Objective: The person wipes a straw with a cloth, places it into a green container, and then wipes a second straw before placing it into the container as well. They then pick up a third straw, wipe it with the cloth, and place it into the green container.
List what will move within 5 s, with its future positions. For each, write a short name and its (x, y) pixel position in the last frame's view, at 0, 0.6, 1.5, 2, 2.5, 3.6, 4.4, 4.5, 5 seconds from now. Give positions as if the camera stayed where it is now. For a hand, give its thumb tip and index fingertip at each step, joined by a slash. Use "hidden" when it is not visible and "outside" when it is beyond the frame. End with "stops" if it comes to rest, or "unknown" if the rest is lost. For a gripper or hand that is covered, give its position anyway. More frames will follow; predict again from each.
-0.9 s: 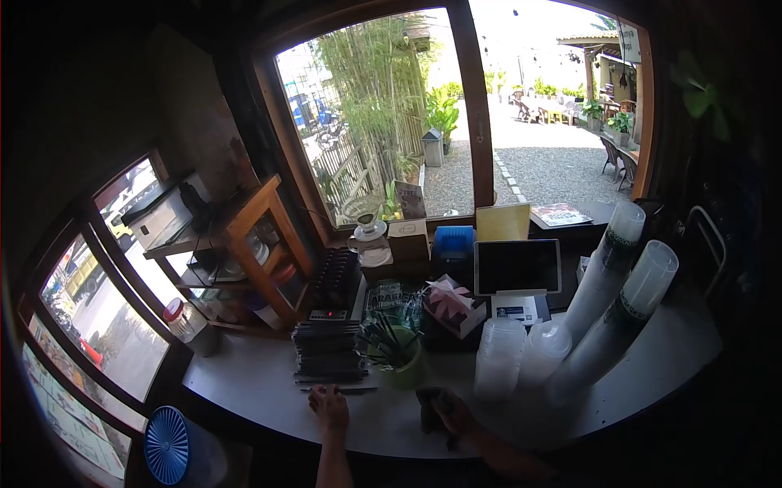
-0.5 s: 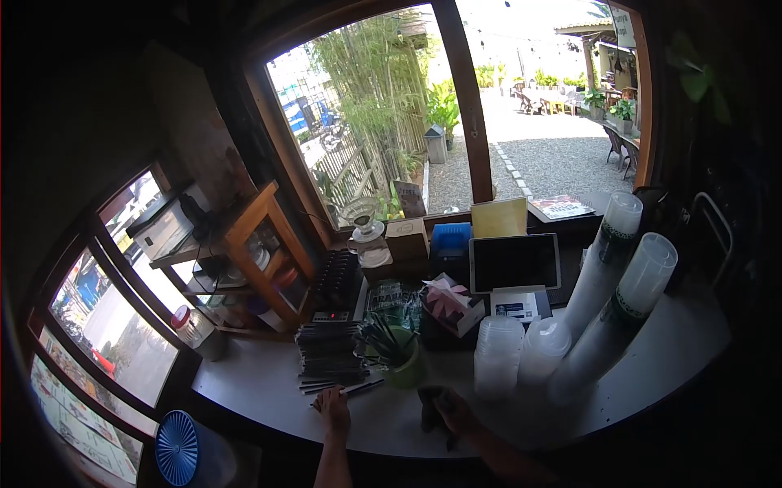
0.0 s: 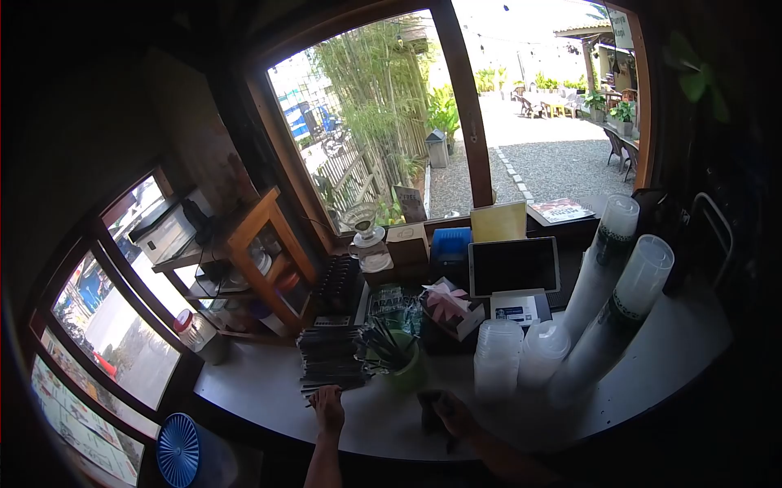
dark wrapped straw: (335, 395) (339, 389) (413, 417) (419, 423) (410, 423) (418, 420) (423, 424) (411, 424) (408, 421)
left hand: (339, 393)/(339, 390) (343, 392)/(346, 385) (404, 420)/(410, 427) (411, 433)/(412, 437) (414, 432)/(411, 430) (414, 429)/(414, 424) (411, 430)/(414, 431) (404, 428)/(408, 430) (393, 425)/(402, 436)
right hand: (433, 406)/(433, 399) (434, 403)/(435, 397) (433, 396)/(421, 397) (433, 394)/(428, 391) (427, 396)/(423, 396) (413, 407)/(410, 410) (434, 403)/(435, 395) (422, 409)/(426, 400) (419, 404)/(425, 393)

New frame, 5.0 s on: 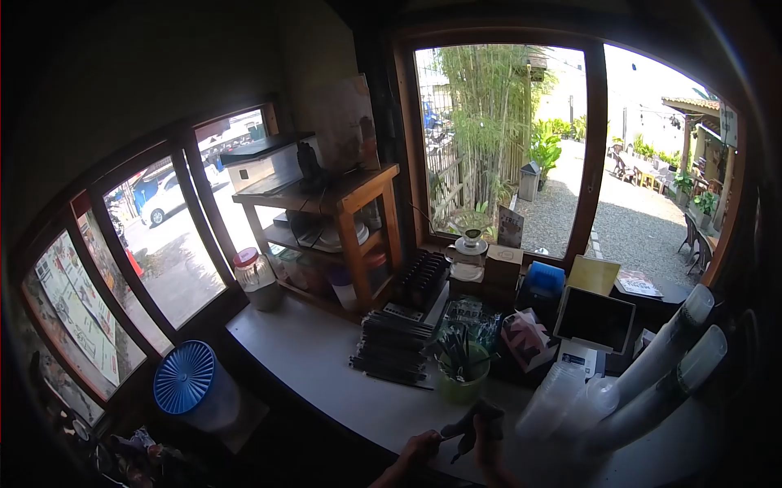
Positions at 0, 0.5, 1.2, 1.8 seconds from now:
dark cloth: (472, 425) (467, 428) (459, 436) (452, 447)
left hand: (434, 431)/(437, 444) (432, 432)/(440, 441) (450, 444)/(455, 439) (457, 438)/(452, 430)
right hand: (476, 419)/(483, 410) (473, 422)/(476, 413) (461, 432)/(461, 427) (458, 433)/(443, 437)

